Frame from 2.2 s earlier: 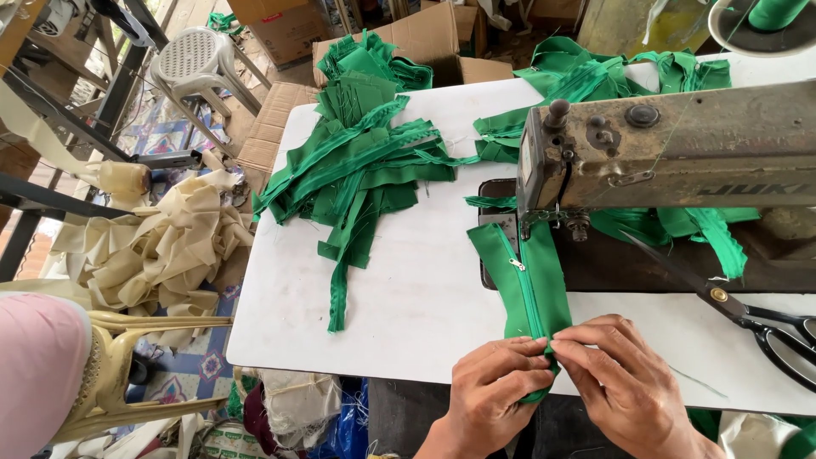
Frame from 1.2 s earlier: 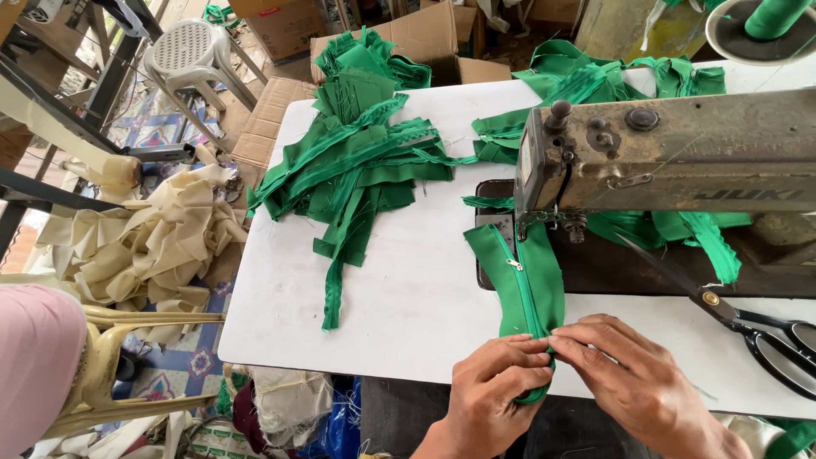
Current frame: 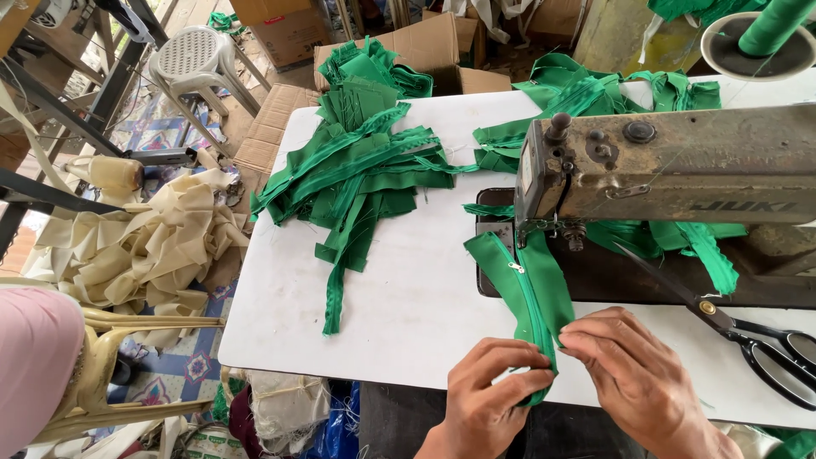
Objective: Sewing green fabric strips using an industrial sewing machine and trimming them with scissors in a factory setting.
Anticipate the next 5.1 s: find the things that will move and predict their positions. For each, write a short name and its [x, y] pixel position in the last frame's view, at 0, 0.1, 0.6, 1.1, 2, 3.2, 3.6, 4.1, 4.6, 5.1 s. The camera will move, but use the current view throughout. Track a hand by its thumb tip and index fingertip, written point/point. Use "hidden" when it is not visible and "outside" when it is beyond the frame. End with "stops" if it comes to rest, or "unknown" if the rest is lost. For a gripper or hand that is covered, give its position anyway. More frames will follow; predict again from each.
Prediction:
green fabric strip with zipper: [535, 309] [534, 309] [527, 306] [528, 307] [530, 311] [533, 304] [530, 284] [525, 268] stops
left hand: [546, 369]/[549, 378] [549, 372]/[551, 379] [546, 372]/[551, 388] [542, 369]/[547, 378] [524, 307]/[527, 285] [524, 304]/[528, 277] [519, 280]/[529, 262] [520, 275]/[523, 271] [525, 323]/[525, 301] [536, 341]/[526, 326]
right hand: [571, 347]/[562, 339] [570, 348]/[560, 343] [560, 366]/[546, 357] [561, 370]/[548, 362] [535, 395]/[527, 387] [533, 385]/[532, 378] [542, 352]/[533, 353] [538, 329]/[527, 323] [547, 344]/[530, 318] [549, 352]/[535, 310]

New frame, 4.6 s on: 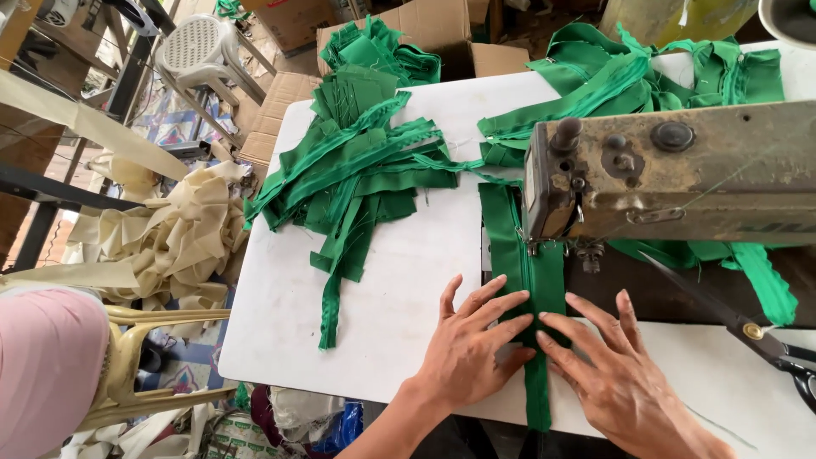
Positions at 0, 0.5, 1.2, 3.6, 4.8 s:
green fabric strip with zipper: [528, 283] [529, 280] [529, 279] [543, 269] [558, 282]
left hand: [532, 350]/[532, 325] [543, 373]/[533, 353] [540, 374]/[538, 340] [547, 321]/[556, 317] [578, 340]/[573, 337]
right hand: [558, 370]/[539, 340] [560, 381]/[543, 335] [563, 374]/[547, 337] [546, 316]/[537, 319] [589, 331]/[585, 332]

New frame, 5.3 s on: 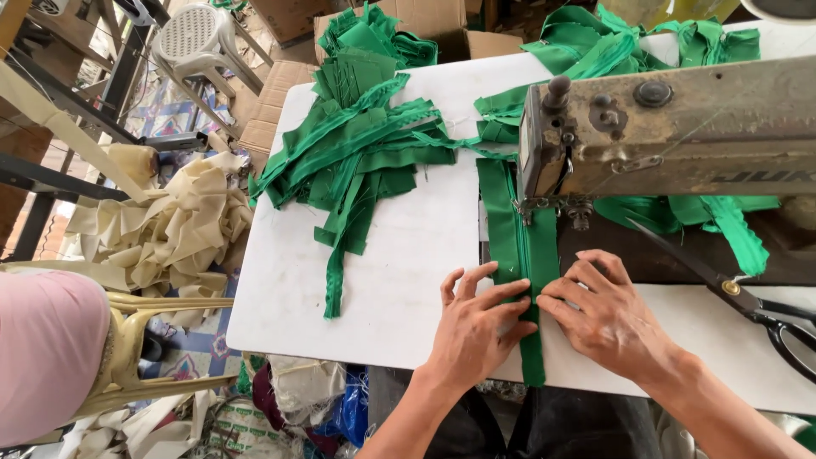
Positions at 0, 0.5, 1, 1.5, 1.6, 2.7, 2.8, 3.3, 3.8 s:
green fabric strip with zipper: [523, 246] [520, 246] [524, 244] [524, 244] [524, 244] [506, 210] [506, 208] [503, 194] [501, 182]
left hand: [536, 324]/[528, 308] [535, 328]/[525, 294] [530, 329]/[531, 307] [532, 332]/[521, 284] [533, 330]/[526, 287] [526, 296]/[526, 257] [526, 295]/[526, 257] [524, 279]/[522, 258] [520, 262]/[524, 240]
right hand: [559, 295]/[542, 298] [560, 306]/[538, 298] [554, 344]/[535, 299] [557, 337]/[538, 300] [556, 338]/[539, 300] [548, 311]/[530, 266] [548, 309]/[530, 267] [547, 290]/[532, 243] [551, 272]/[532, 226]

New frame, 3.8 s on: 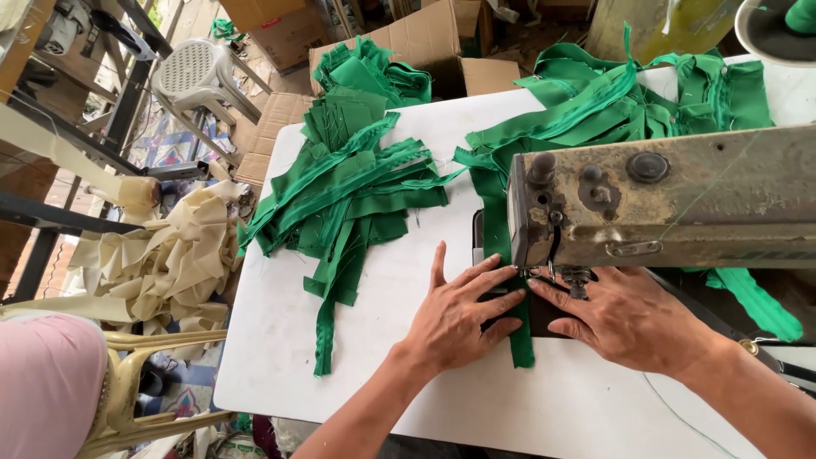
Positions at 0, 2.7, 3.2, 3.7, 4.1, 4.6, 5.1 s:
green fabric strip with zipper: [497, 232] [501, 214] [502, 214] [495, 214] [509, 269] [505, 217] [506, 217]

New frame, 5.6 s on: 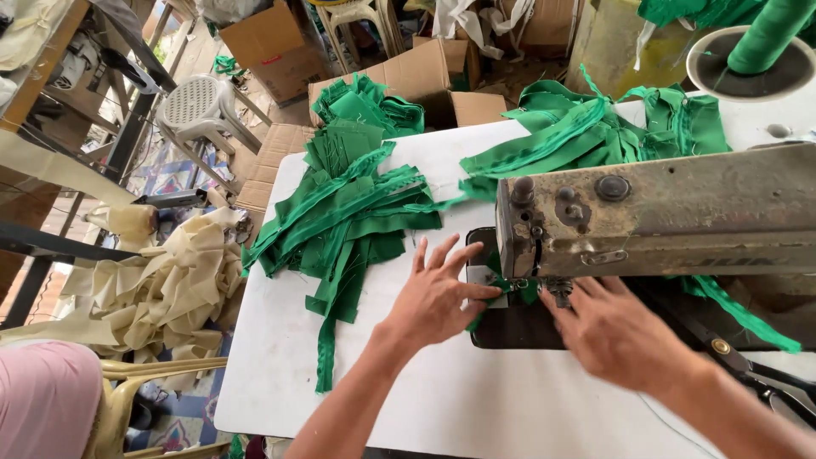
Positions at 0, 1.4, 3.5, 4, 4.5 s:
green fabric strip with zipper: [513, 287] [529, 286] [518, 285] [489, 273] [489, 273]
left hand: [482, 303]/[500, 294] [493, 326]/[516, 299] [510, 300]/[505, 257] [304, 235]/[302, 208] [275, 248]/[279, 221]
right hand: [560, 325]/[546, 291] [535, 367]/[523, 299] unknown

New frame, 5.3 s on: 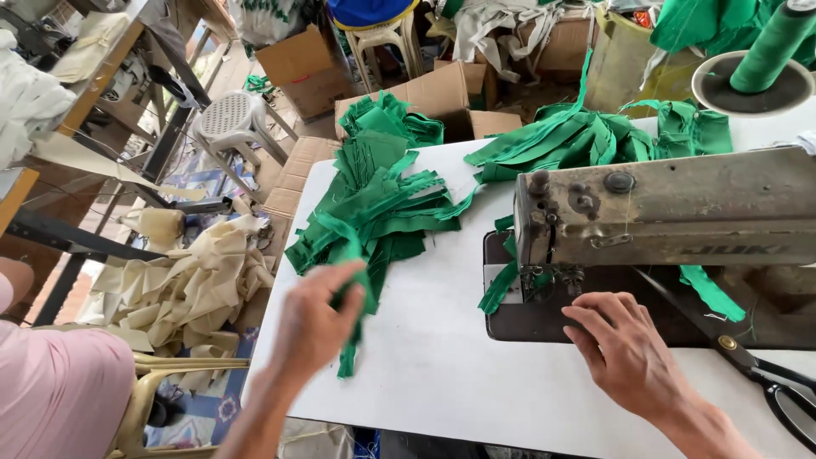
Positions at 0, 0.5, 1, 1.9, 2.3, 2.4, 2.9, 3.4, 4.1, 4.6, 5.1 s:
green fabric strip with zipper: [347, 274] [454, 356] [500, 420] [511, 398] [509, 402] [514, 416] [530, 422] [540, 431] [540, 436] [544, 445] [563, 457]
left hand: [359, 290]/[364, 263] [448, 385]/[443, 347] [489, 411]/[481, 405] [525, 424]/[512, 374] [505, 421]/[515, 406] [534, 437]/[528, 411] [525, 454]/[538, 424] [556, 407]/[545, 383] [550, 417]/[548, 403] [541, 413]/[535, 401] [561, 437]/[563, 426]
right hand: [570, 334]/[566, 313] [498, 397]/[499, 349] [549, 435]/[538, 404] [537, 416]/[561, 372] [526, 429]/[519, 395] [529, 429]/[519, 399] [548, 425]/[565, 401] [581, 416]/[563, 385] [566, 441]/[563, 404] [559, 407]/[558, 428] [579, 403]/[579, 432]

